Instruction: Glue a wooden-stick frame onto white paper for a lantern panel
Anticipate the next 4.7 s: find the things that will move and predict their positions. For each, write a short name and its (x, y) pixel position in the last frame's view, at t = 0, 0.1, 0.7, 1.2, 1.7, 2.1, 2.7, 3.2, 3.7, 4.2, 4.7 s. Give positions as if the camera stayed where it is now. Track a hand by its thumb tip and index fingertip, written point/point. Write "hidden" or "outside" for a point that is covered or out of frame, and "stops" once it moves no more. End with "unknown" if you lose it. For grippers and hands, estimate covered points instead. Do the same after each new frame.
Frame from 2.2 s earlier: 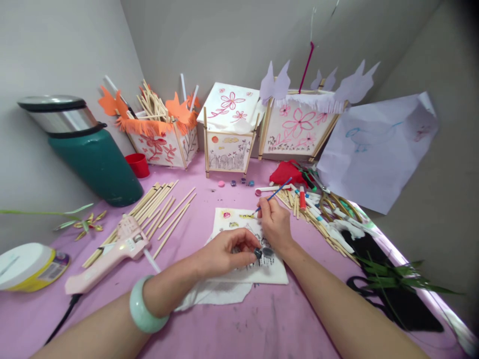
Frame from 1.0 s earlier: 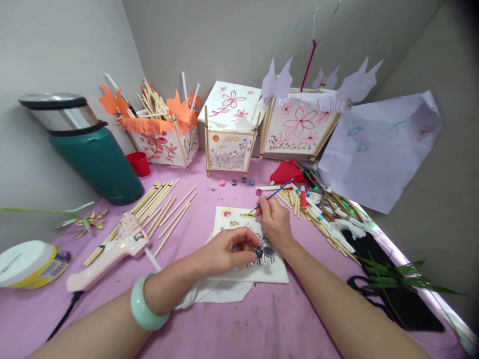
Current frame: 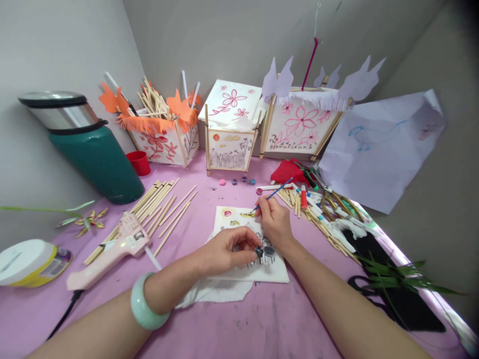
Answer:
thin blue paintbrush: (274, 194) (274, 194) (274, 194) (286, 192) (292, 197) (268, 220) (255, 228) (248, 226) (250, 228) (249, 230) (280, 214)
small black paint pot: (260, 252) (260, 252) (260, 252) (256, 242) (229, 205) (236, 212) (238, 214) (239, 217) (239, 217) hidden hidden
left hand: (261, 258)/(259, 249) (261, 258)/(258, 249) (261, 258)/(258, 249) (255, 246)/(254, 238) (226, 209)/(229, 202) (235, 216)/(237, 210) (238, 216)/(240, 210) (244, 220)/(236, 217) (243, 222)/(237, 219) (242, 221)/(241, 219) (226, 207)/(222, 203)
right hand: (261, 198)/(256, 206) (261, 198)/(257, 206) (261, 198)/(257, 207) (276, 191)/(268, 199) (287, 194)/(275, 196) (253, 211)/(248, 198) (243, 220)/(239, 214) (241, 221)/(236, 212) (243, 223)/(236, 213) (241, 223)/(234, 213) (272, 201)/(264, 193)

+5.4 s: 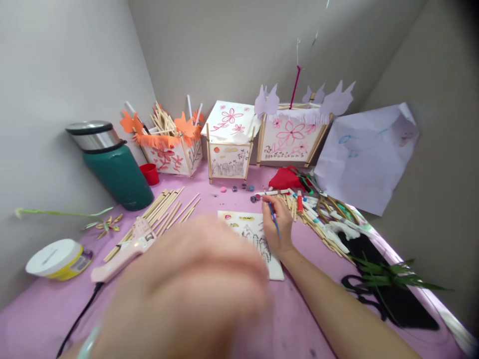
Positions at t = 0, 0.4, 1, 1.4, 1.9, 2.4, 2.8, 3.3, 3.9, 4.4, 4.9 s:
thin blue paintbrush: (272, 215) (272, 212) (275, 213) (275, 208) (269, 211) (260, 212) stops
right hand: (267, 203)/(262, 198) (267, 205)/(263, 200) (265, 205)/(260, 200) (265, 204)/(257, 209) (257, 209)/(251, 218) (248, 211)/(243, 220) (247, 212)/(242, 220) (247, 211)/(243, 219) (249, 210)/(245, 220) (249, 210)/(246, 222) (248, 211)/(246, 225)

